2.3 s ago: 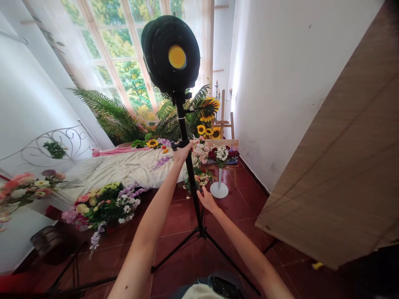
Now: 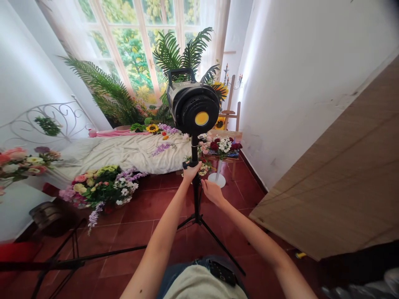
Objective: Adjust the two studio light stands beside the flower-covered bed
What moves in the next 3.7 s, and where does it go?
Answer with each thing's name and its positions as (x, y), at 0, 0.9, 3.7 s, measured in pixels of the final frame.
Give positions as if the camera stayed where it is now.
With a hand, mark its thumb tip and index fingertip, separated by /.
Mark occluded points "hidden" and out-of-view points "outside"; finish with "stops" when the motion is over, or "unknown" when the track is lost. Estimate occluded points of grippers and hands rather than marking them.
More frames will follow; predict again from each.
black dome-shade lamp on tripod stand: (19, 266) (19, 266) outside
left hand: (202, 162)/(200, 165) (200, 163)/(199, 167) outside
right hand: (202, 181)/(204, 187) (204, 183)/(204, 189) outside

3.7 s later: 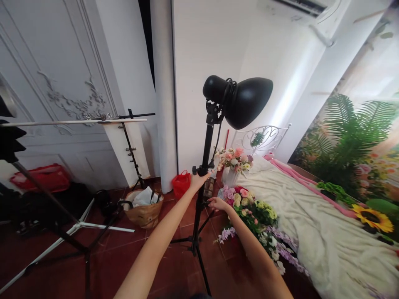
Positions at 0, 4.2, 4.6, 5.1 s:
black dome-shade lamp on tripod stand: (204, 166) (203, 167) (204, 167) (203, 179)
left hand: (209, 173)/(207, 173) (207, 172)/(206, 173) (207, 172)/(206, 172) (207, 187)/(206, 188)

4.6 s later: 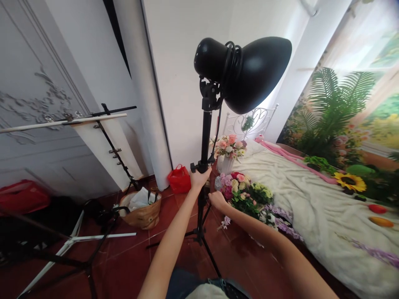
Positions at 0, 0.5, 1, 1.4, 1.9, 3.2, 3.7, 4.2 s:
black dome-shade lamp on tripod stand: (204, 163) (205, 176) (205, 180) (205, 181) (205, 183) (206, 185) (207, 211) hidden
left hand: (208, 168)/(206, 168) (209, 184)/(207, 185) (208, 186)/(207, 186) (208, 186)/(207, 185) (208, 187)/(207, 186) (209, 190)/(205, 191) (204, 213)/(201, 208) outside
right hand: (212, 201)/(209, 196) (217, 215)/(217, 200) (216, 198)/(211, 192) (214, 193)/(211, 199) (212, 191)/(211, 201) (211, 195)/(212, 197) unknown

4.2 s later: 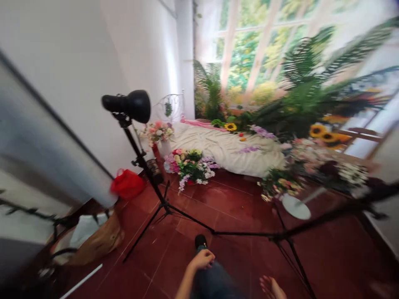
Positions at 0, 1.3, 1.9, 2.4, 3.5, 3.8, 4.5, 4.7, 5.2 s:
black LED studio light with yellow chip on tripod stand: (368, 199) (368, 199) (366, 177) (367, 178) (374, 180) (370, 183) (387, 157) outside outside
left hand: (216, 258)/(215, 259) outside outside outside outside outside outside outside outside
right hand: (268, 270)/(262, 270) outside outside outside outside outside outside outside outside

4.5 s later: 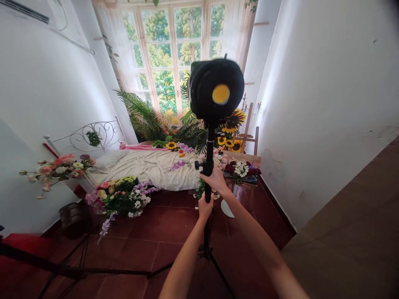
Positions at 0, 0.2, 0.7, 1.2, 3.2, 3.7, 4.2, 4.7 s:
black LED studio light with yellow chip on tripod stand: (209, 164) (209, 144) (209, 151) (209, 153) stops
right hand: (202, 174)/(205, 165) (201, 153)/(206, 143) (201, 161)/(206, 152) (201, 162)/(208, 153) (217, 207)/(213, 216) (218, 206)/(216, 212) (214, 209)/(216, 213) (217, 204)/(214, 214)

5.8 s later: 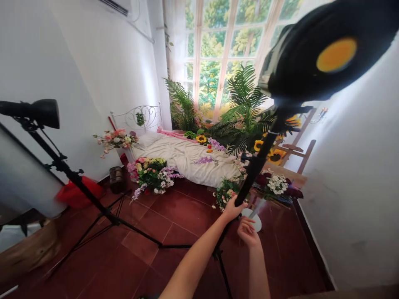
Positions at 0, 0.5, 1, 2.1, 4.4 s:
left hand: (246, 204)/(245, 202) (144, 265)/(148, 265) (60, 288)/(68, 281) unknown
right hand: (246, 218)/(253, 222) (234, 227)/(227, 225) (115, 223)/(116, 221) (72, 176)/(72, 173) (68, 174)/(66, 173)

